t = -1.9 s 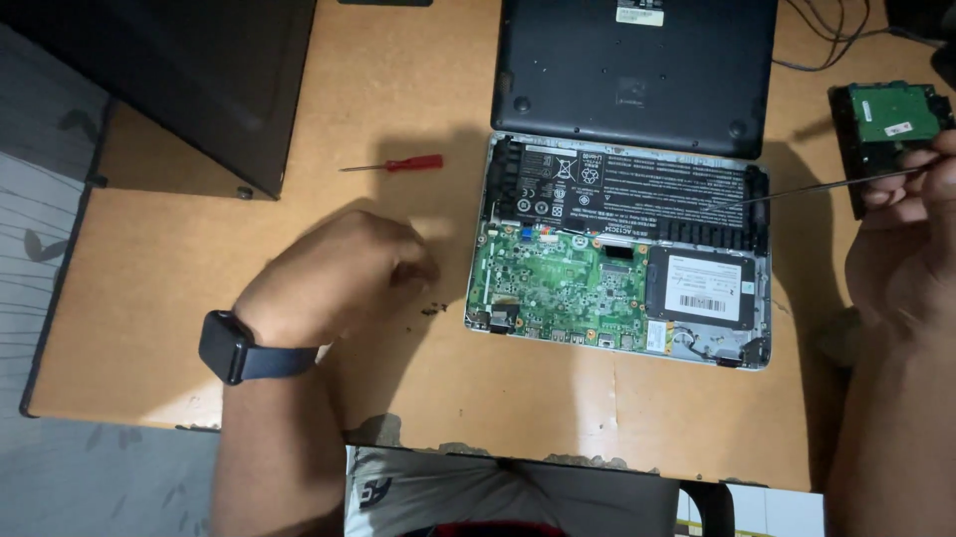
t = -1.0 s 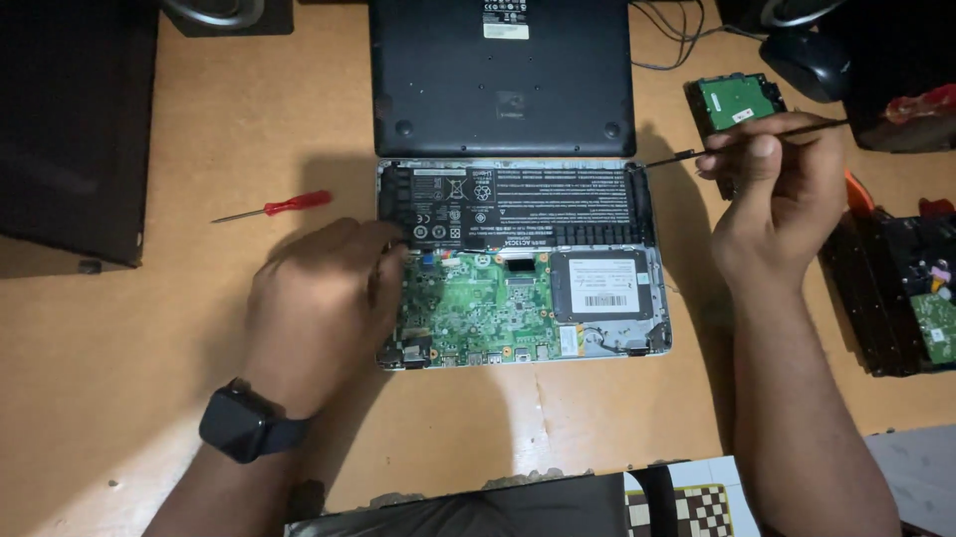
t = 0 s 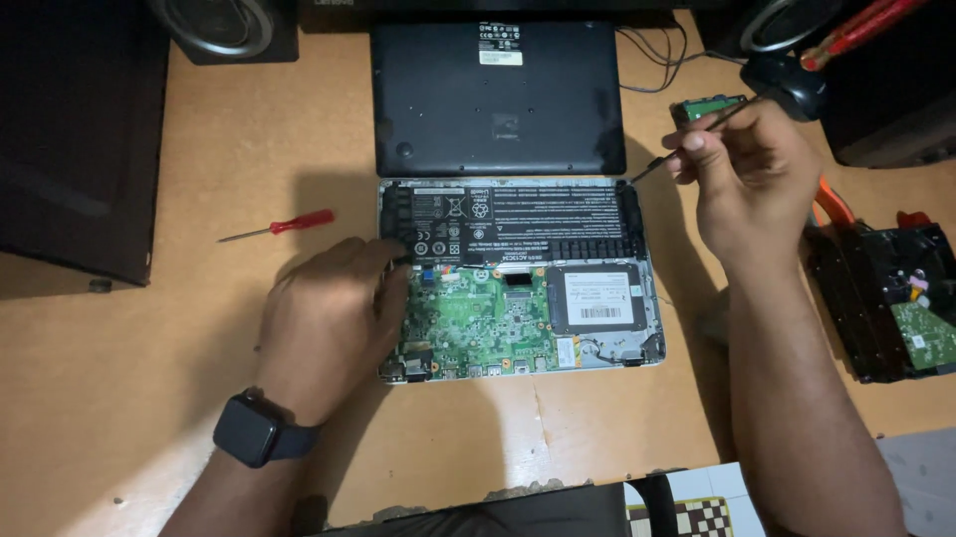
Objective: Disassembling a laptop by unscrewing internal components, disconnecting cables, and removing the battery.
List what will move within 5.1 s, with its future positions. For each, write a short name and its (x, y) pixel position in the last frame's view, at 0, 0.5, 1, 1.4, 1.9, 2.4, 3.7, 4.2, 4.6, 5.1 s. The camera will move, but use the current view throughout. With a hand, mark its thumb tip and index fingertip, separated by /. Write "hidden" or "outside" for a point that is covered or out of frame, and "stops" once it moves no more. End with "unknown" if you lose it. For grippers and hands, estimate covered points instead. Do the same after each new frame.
long red-handled screwdriver: (777, 88) (823, 92) (693, 172) (525, 153) (470, 144) (461, 154) (452, 133) (432, 130) (438, 156) (407, 137)
left hand: (398, 274)/(401, 257) (401, 268)/(402, 252) (346, 251)/(382, 226) (375, 263)/(398, 249) (364, 253)/(392, 254) (366, 251)/(391, 250) (382, 248)/(392, 256) (382, 246)/(391, 254) (385, 247)/(393, 249) (389, 245)/(397, 256)
right hand: (693, 125)/(705, 141) (749, 119)/(746, 118) (621, 196)/(620, 194) (443, 209)/(439, 218) (402, 211)/(406, 216) (394, 217)/(400, 215) (393, 205)/(400, 209) (382, 202)/(395, 206) (380, 211)/(385, 219) (371, 204)/(367, 225)

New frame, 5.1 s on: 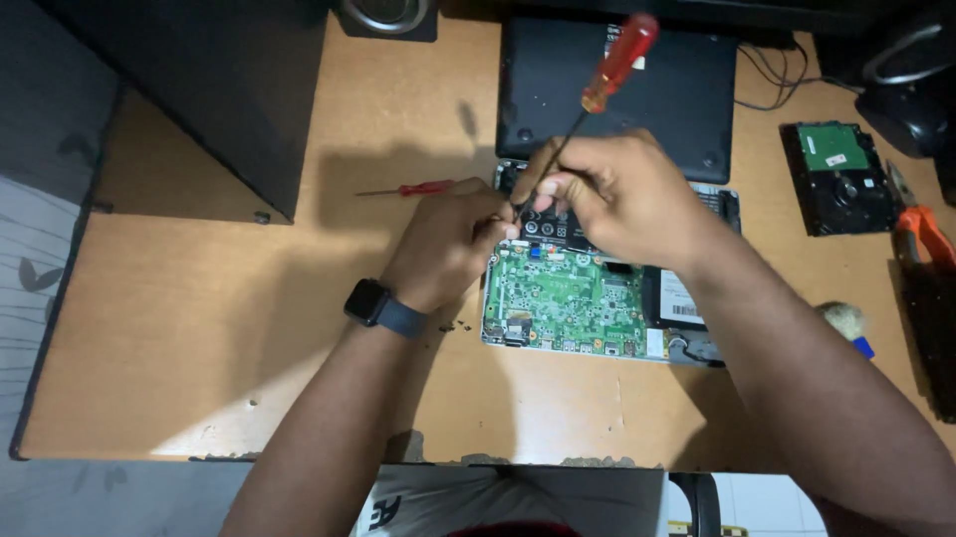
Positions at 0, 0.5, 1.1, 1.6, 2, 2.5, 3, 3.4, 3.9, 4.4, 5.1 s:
long red-handled screwdriver: (581, 118) (588, 106) (587, 103) (587, 106) (582, 105) (617, 102) (881, 150) (918, 216) (848, 184) (856, 189) (845, 193)
left hand: (512, 217)/(516, 229) (512, 222)/(520, 223) (517, 218)/(521, 217) (524, 220)/(512, 225) (520, 219)/(511, 228) (503, 228)/(510, 228) (454, 232)/(458, 247) (449, 334)/(452, 328) (486, 271)/(512, 263) (530, 318)/(533, 310) (511, 343)/(519, 316)
right hand: (532, 174)/(524, 193) (563, 142)/(536, 143) (551, 157)/(540, 129) (544, 165)/(539, 118) (542, 173)/(540, 127) (562, 166)/(570, 166) (790, 145)/(807, 141) (911, 177)/(901, 145) (840, 176)/(819, 161) (847, 177)/(835, 161) (831, 177)/(819, 161)

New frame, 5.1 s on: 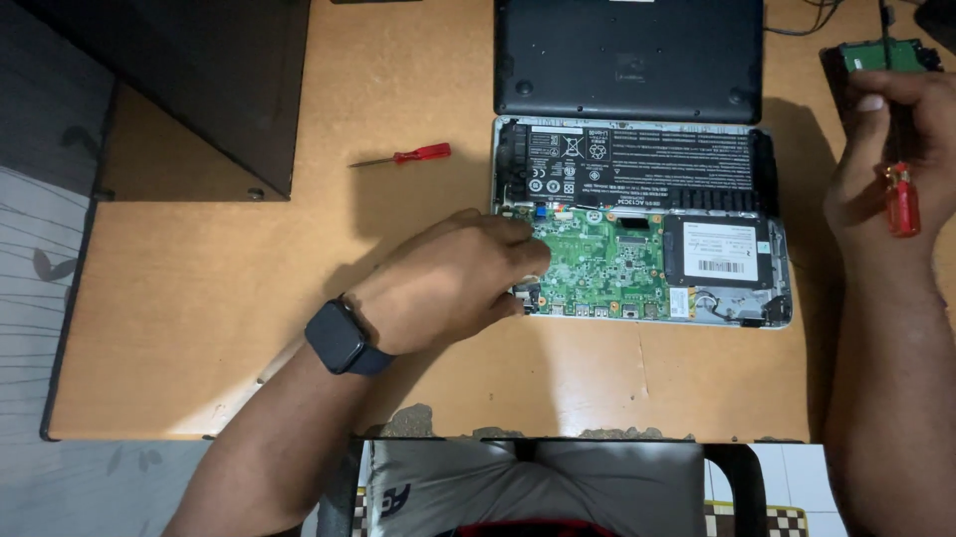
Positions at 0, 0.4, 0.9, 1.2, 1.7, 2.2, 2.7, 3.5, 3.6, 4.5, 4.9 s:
long red-handled screwdriver: (893, 112) (887, 111) (882, 114) (879, 113) (878, 110) (878, 101) (880, 112) (876, 109) (875, 106) (859, 115) (833, 124)
left hand: (513, 312)/(518, 282) (526, 288)/(503, 297) (504, 304)/(497, 313) (529, 318)/(522, 321) (535, 337)/(520, 325) (549, 355)/(525, 330) (559, 275)/(567, 229) (551, 354)/(593, 216) (552, 337)/(590, 210) (513, 195)/(524, 161) (523, 194)/(523, 143)
right hand: (875, 95)/(859, 78) (875, 90)/(854, 81) (867, 91)/(844, 82) (866, 92)/(842, 81) (870, 90)/(840, 85) (870, 93)/(841, 85) (869, 93)/(844, 78) (861, 97)/(835, 84) (863, 95)/(836, 84) (836, 100)/(808, 72) (777, 138)/(758, 122)

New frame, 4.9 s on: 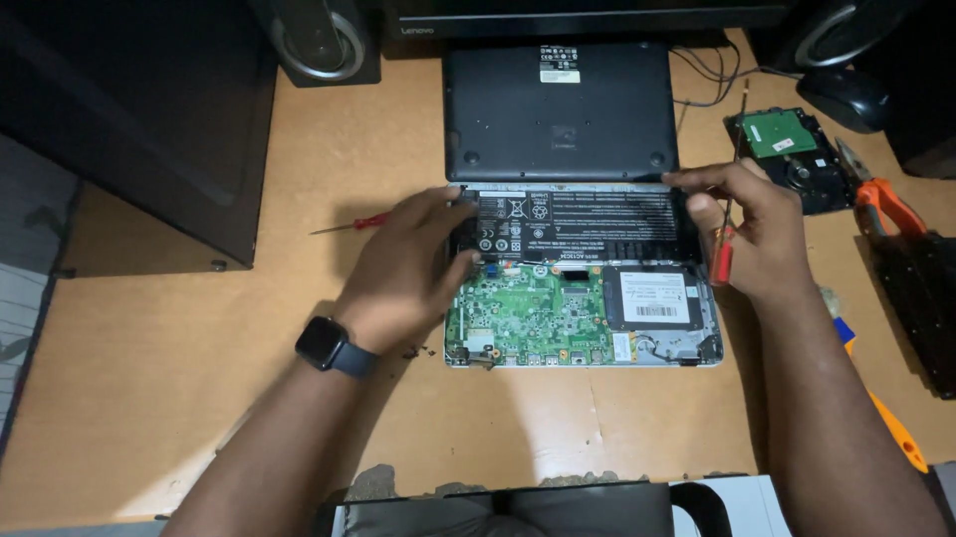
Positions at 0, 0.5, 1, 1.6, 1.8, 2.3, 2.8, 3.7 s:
long red-handled screwdriver: (732, 186) (712, 191) (704, 193) (710, 191) (706, 195) (708, 191) (708, 198) (715, 196)
left hand: (473, 255)/(472, 208) (475, 254)/(481, 212) (444, 240)/(474, 210) (476, 259)/(500, 214) (475, 260)/(493, 220) (486, 267)/(486, 237) (490, 256)/(486, 232) (494, 236)/(521, 205)
right hand: (687, 200)/(674, 185) (658, 257)/(655, 200) (658, 258)/(650, 204) (659, 252)/(653, 201) (658, 250)/(651, 201) (661, 235)/(655, 197) (659, 248)/(655, 200) (671, 221)/(661, 195)

